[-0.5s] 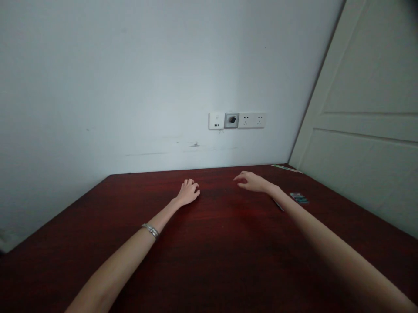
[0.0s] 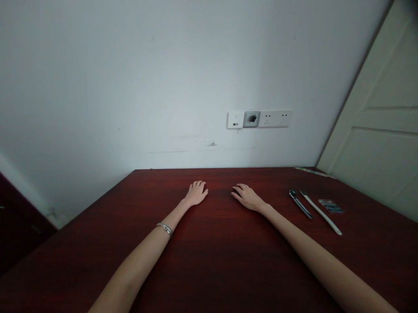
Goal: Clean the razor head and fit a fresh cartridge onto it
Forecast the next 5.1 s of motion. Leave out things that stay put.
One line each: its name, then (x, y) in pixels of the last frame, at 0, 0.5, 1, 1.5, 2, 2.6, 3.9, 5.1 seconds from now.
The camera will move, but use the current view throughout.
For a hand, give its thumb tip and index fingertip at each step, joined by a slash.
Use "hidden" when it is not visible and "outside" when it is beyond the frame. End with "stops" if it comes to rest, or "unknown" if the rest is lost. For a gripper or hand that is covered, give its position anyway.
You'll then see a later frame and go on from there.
silver and black razor handle: (301, 205) (301, 205) (301, 205) (301, 205) (301, 205) (304, 206) (257, 184) (215, 188)
green and black razor cartridge: (293, 192) (293, 192) (293, 192) (293, 192) (293, 192) (293, 192) (246, 167) (210, 170)
left hand: (207, 190)/(206, 184) (207, 190)/(206, 185) (207, 190)/(206, 185) (207, 189)/(206, 185) (207, 190)/(206, 185) (207, 189)/(206, 184) (242, 180)/(241, 182) (216, 180)/(213, 180)
right hand: (232, 193)/(232, 188) (235, 193)/(233, 189) (236, 193)/(234, 189) (237, 193)/(234, 189) (256, 188)/(253, 182) (299, 203)/(308, 212) (253, 187)/(258, 185) (314, 199)/(319, 201)

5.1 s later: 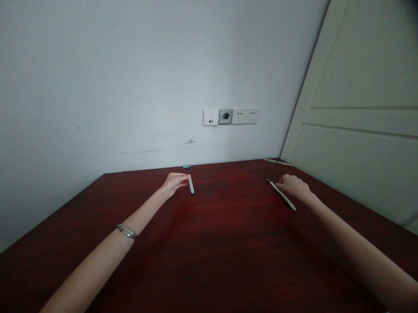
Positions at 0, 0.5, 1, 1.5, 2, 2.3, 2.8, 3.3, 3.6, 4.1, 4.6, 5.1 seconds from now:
silver and black razor handle: (191, 183) (186, 191) (188, 196) (191, 200) (192, 204) stops
white toothbrush with dark bristles: (282, 194) (282, 194) (249, 197) (217, 201) (207, 205) stops
green and black razor cartridge: (187, 167) (186, 176) (189, 180) (191, 185) (193, 188) stops
left hand: (193, 176)/(190, 177) (190, 185)/(187, 186) (193, 190)/(189, 190) (194, 193)/(192, 196) (196, 196)/(193, 199) (197, 197)/(193, 198) (196, 197)/(193, 193) (197, 191)/(192, 191) (188, 181)/(184, 183) (182, 181)/(183, 181) stops

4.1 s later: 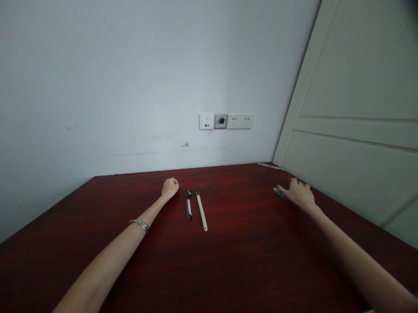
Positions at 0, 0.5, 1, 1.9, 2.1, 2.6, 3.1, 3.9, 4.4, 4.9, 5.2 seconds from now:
clear pack of razor cartridges: (279, 192) (281, 191) (275, 188) (208, 197) stops
left hand: (176, 185)/(178, 185) (177, 186)/(180, 187) (177, 186)/(179, 187) (177, 187)/(179, 187) (177, 187)/(179, 188) (177, 187)/(179, 188) (177, 187)/(179, 189) (177, 187)/(179, 188) (177, 186)/(179, 187) (186, 198)/(183, 200) (190, 200)/(184, 204)
right hand: (278, 185)/(291, 181) (276, 191)/(286, 185) (272, 188)/(281, 181) (204, 200)/(211, 189) (203, 200)/(211, 189) (219, 186)/(221, 185) (221, 189)/(220, 187) (211, 203)/(209, 193) (213, 196)/(211, 191) (215, 191)/(214, 194) (215, 192)/(214, 194)

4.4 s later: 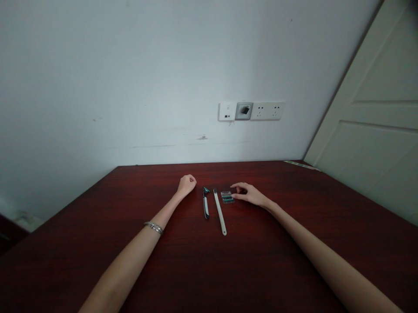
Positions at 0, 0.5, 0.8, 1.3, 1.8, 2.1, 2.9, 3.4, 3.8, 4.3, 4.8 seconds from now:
silver and black razor handle: (206, 204) (206, 204) (206, 205) (206, 205) (207, 201) (208, 191) (219, 183) (221, 188) (222, 187) (217, 195) (216, 203)
green and black razor cartridge: (206, 190) (206, 190) (206, 190) (206, 190) (208, 187) (211, 172) (216, 165) (216, 170) (216, 170) (210, 175) (207, 187)
left hand: (193, 181)/(196, 182) (203, 195)/(200, 198) (208, 198)/(202, 201) (208, 201)/(202, 202) (208, 197)/(203, 199) (213, 184)/(204, 188) (221, 176)/(215, 181) (222, 181)/(216, 188) (217, 178)/(219, 181) (191, 173)/(194, 175) (179, 171)/(180, 174)
right hand: (233, 196)/(231, 189) (235, 191)/(234, 193) (236, 191)/(234, 194) (235, 191)/(234, 194) (236, 189)/(234, 192) (241, 182)/(238, 186) (225, 178)/(216, 187) (225, 178)/(215, 186) (225, 176)/(213, 180) (218, 179)/(211, 190) (214, 188)/(209, 195)

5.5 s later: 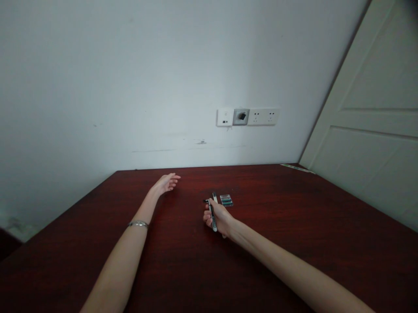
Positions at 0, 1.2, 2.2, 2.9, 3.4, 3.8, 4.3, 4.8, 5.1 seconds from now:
silver and black razor handle: (212, 215) (211, 215) (207, 211) (215, 186) (219, 180) (213, 171) (208, 169) (208, 168) (207, 164)
white toothbrush with dark bristles: (216, 198) (216, 198) (216, 198) (216, 198) (216, 198) (216, 198) (218, 216) (219, 217) (225, 196)
green and black razor cartridge: (206, 201) (203, 202) (217, 184) stops
left hand: (176, 174)/(180, 178) (177, 174)/(180, 179) (177, 174)/(181, 179) (196, 189)/(198, 191) (220, 187)/(220, 187) (214, 179)/(214, 180) (210, 175)/(210, 176) (210, 175)/(210, 177) (208, 171)/(208, 171)
right hand: (209, 199)/(208, 206) (206, 201)/(207, 207) (205, 198)/(200, 201) (211, 181)/(212, 183) (216, 175)/(216, 176) (221, 179)/(223, 186) (214, 211)/(227, 218) (218, 214)/(221, 218) (222, 197)/(225, 202)

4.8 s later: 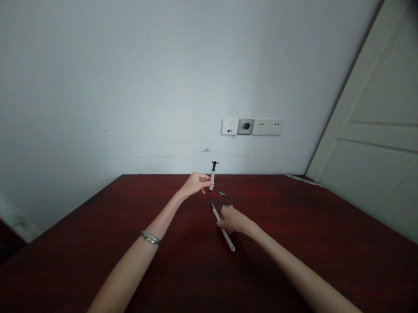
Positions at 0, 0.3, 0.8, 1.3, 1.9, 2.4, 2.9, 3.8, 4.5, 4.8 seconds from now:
silver and black razor handle: (213, 177) (212, 172) (207, 174) (214, 186) (214, 187) (214, 185) (215, 184) (212, 179) (215, 185) (213, 182)
white toothbrush with dark bristles: (223, 228) (229, 206) (246, 166) (238, 170) (234, 174) (238, 173) (238, 174) (235, 172) (232, 174) (238, 173)
left hand: (215, 184)/(215, 185) (213, 180)/(212, 179) (210, 182)/(208, 176) (218, 193)/(215, 190) (217, 194)/(217, 192) (216, 191)/(216, 191) (217, 190)/(218, 190) (214, 186)/(215, 186) (216, 189)/(218, 190) (215, 189)/(217, 190)
right hand: (222, 224)/(224, 229) (226, 207)/(230, 213) (247, 170)/(241, 164) (242, 173)/(234, 169) (243, 176)/(234, 174) (247, 176)/(237, 173) (248, 178)/(237, 175) (246, 177)/(236, 174) (244, 178)/(234, 175) (248, 177)/(238, 176)

